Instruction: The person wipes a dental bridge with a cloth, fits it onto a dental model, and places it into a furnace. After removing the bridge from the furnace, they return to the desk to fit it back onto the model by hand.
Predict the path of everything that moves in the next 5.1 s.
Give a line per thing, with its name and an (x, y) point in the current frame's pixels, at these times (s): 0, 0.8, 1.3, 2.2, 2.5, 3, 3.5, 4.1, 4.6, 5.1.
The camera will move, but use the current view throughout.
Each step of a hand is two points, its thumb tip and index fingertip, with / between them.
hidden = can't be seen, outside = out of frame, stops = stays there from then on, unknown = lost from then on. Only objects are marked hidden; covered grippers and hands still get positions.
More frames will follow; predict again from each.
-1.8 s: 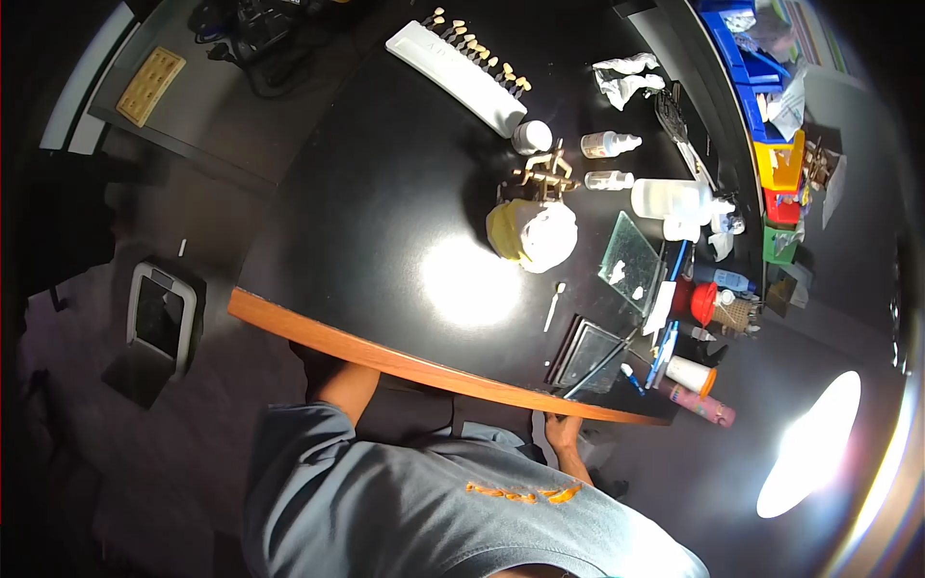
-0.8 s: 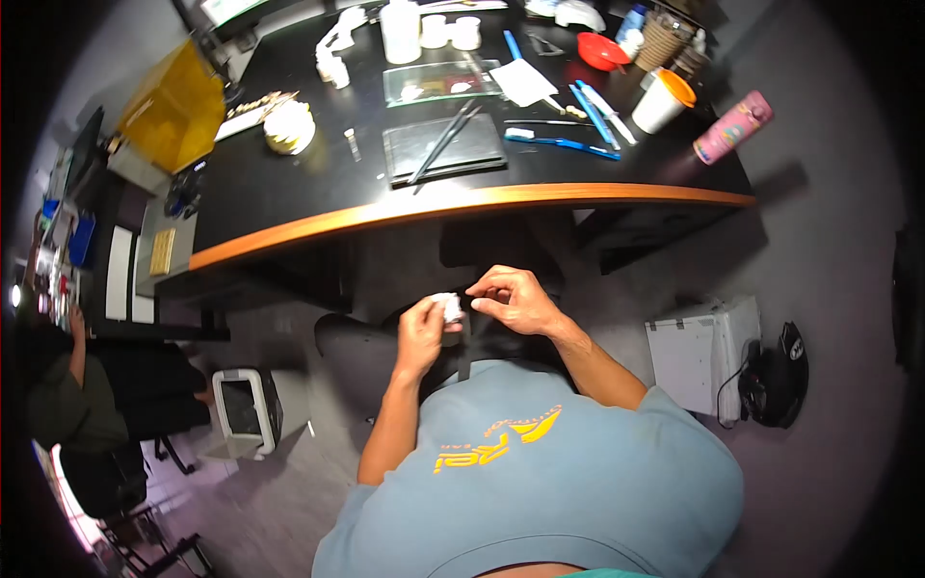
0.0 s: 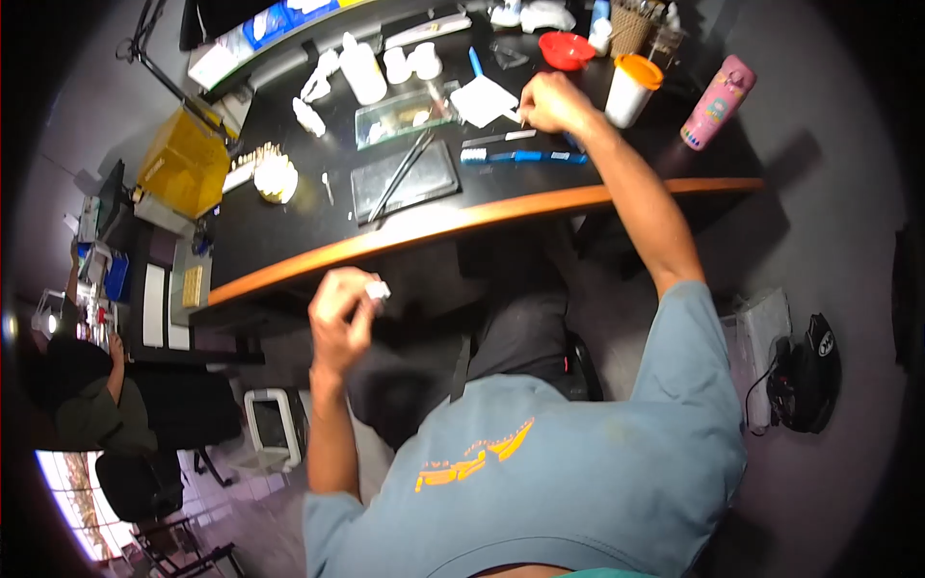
dental model on brass articulator: (275, 176) (275, 176) (275, 176) (275, 176) (275, 176) (274, 177) (267, 178) (240, 190) (250, 301) (369, 329)
crumpled white wiping cloth: (377, 290) (324, 210) (315, 204) (321, 211) stops
left hand: (372, 296)/(374, 289) (318, 206)/(315, 202) (309, 212)/(306, 208) (322, 208)/(314, 201) (305, 206)/(291, 194) (282, 189)/(259, 145) (270, 182)/(258, 162) (185, 188)/(221, 178) (177, 298)/(216, 273) (302, 324)/(345, 308)
right hand: (526, 113)/(527, 108) outside outside (552, 32)/(551, 30) (555, 74)/(554, 70) (567, 122)/(567, 118) (591, 150)/(591, 147) (575, 166)/(576, 163) (584, 145)/(584, 142) (536, 120)/(534, 112)

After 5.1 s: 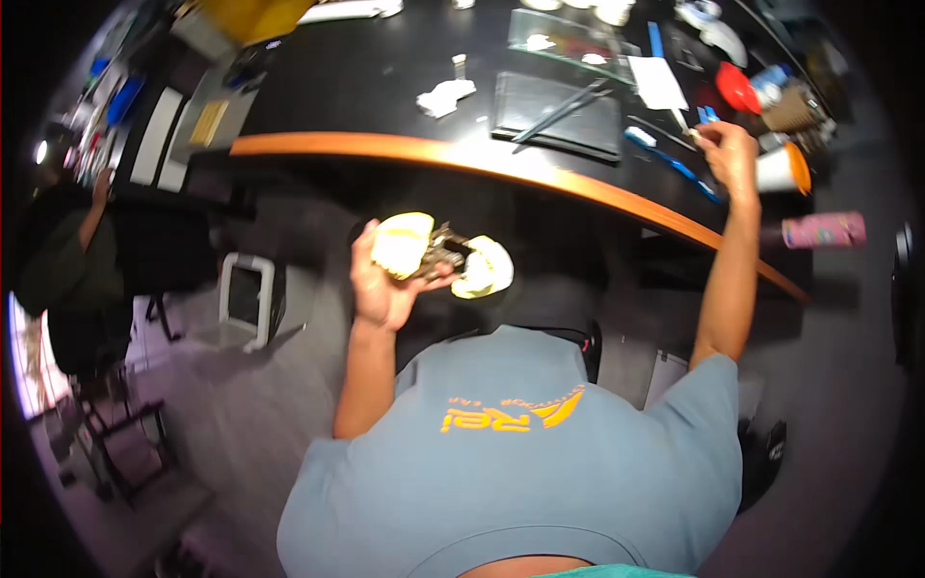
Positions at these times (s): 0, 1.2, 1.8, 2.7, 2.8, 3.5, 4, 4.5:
dental model on brass articulator: (441, 256) (441, 263) (448, 264) (451, 267) (451, 268) (460, 285) (468, 284) (477, 283)
small ivory dental bridge: (694, 134) (462, 274) (465, 289) (467, 287) (464, 288) hidden hidden hidden
left hand: (365, 223)/(428, 224) (467, 316)/(432, 267) (488, 319)/(446, 270) (482, 315)/(446, 268) (480, 315)/(445, 266) (406, 272)/(449, 264) (395, 257)/(462, 255) (422, 278)/(462, 259)
right hand: (698, 138)/(699, 129) (470, 280)/(468, 265) (469, 289)/(470, 280) (472, 289)/(467, 280) (468, 289)/(464, 280) (500, 265)/(499, 251) (506, 287)/(500, 250) (479, 311)/(499, 243)

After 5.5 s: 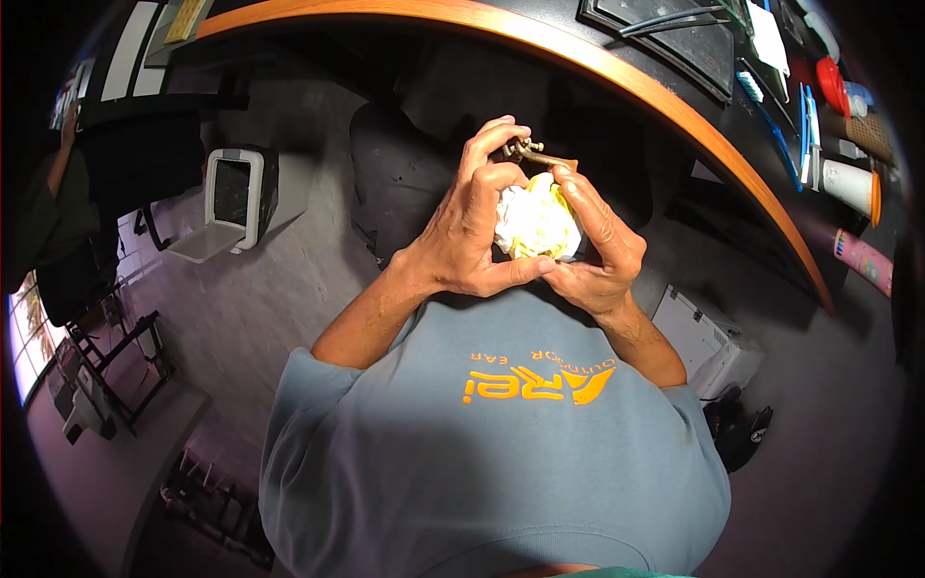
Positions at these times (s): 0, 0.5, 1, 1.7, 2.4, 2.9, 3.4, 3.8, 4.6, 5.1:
dental model on brass articulator: (536, 211) (537, 211) (531, 207) (526, 213) (530, 210) (527, 211) (523, 210) (520, 212) (518, 207) (519, 201)
left hand: (548, 262)/(526, 178) (544, 258)/(533, 176) (536, 245)/(526, 172) (527, 232)/(517, 180) (521, 236)/(518, 179) (513, 228)/(514, 179) (507, 227)/(514, 176) (501, 216)/(513, 183) (514, 224)/(514, 178) (519, 223)/(514, 172)
right hand: (522, 253)/(559, 184) (521, 247)/(561, 187) (518, 244)/(556, 184) (510, 248)/(541, 194) (512, 253)/(571, 170) (511, 254)/(568, 171) (506, 253)/(562, 171) (503, 254)/(554, 173) (505, 251)/(543, 174) (505, 249)/(545, 169)

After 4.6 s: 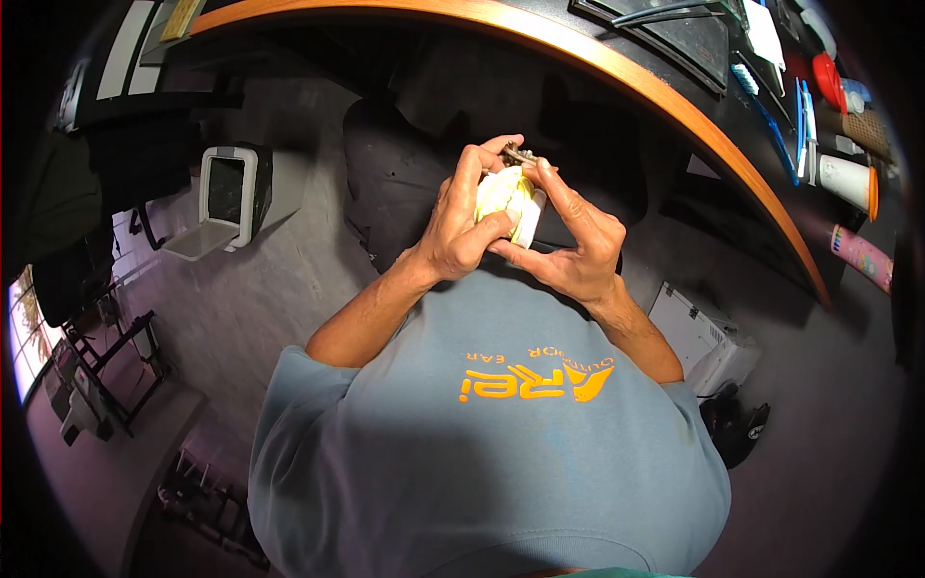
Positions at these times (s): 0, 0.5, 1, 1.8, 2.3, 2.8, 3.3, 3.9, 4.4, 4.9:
dental model on brass articulator: (510, 199) (511, 193) (510, 180) hidden hidden hidden hidden hidden hidden hidden
left hand: (506, 216)/(506, 170) (511, 216)/(506, 164) (442, 156)/(500, 133) (509, 191)/(518, 150) (407, 141)/(378, 102) (404, 135)/(377, 100) (409, 136)/(384, 98) (429, 140)/(411, 100) (420, 150)/(405, 124) (429, 75)/(434, 68)
right hand: (497, 244)/(536, 166) (497, 242)/(537, 160) (482, 230)/(523, 157) (816, 298)/(885, 250) unknown

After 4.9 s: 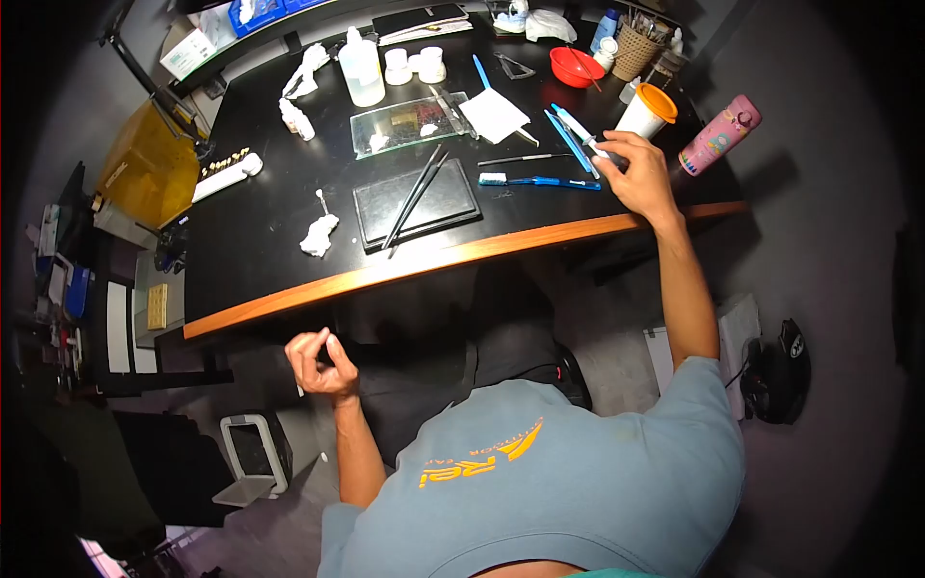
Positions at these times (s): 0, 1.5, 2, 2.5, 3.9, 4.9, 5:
left hand: (326, 336)/(326, 331) (296, 436)/(303, 427) unknown
right hand: (600, 158)/(602, 145) (539, 348)/(530, 324) (819, 412)/(817, 357) (832, 500)/(840, 460) (479, 254)/(470, 245) (477, 296)/(491, 255) (474, 294)/(486, 251)

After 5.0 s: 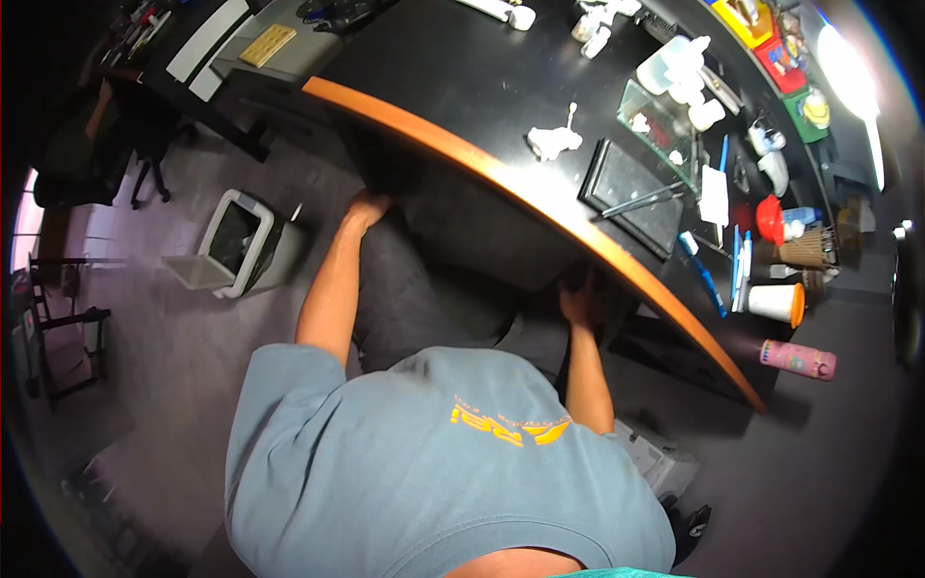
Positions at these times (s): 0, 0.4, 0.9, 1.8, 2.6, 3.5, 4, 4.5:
white cup with orange lid: (776, 302) (776, 302) (776, 302) (776, 302) (776, 302) (776, 302) (779, 302) (754, 364)
left hand: (391, 200)/(379, 195) (403, 217)/(377, 192) (426, 267)/(415, 242) (423, 259)/(410, 239) outside (834, 518)/outside (679, 501)/(695, 501) (637, 354)/(651, 350)
right hand: (558, 284)/(596, 263) (562, 284)/(594, 269) (562, 286)/(596, 269) (557, 297)/(584, 277) (722, 329)/(721, 329) (723, 326)/(723, 328) (769, 294)/(785, 305) (730, 375)/(759, 349)

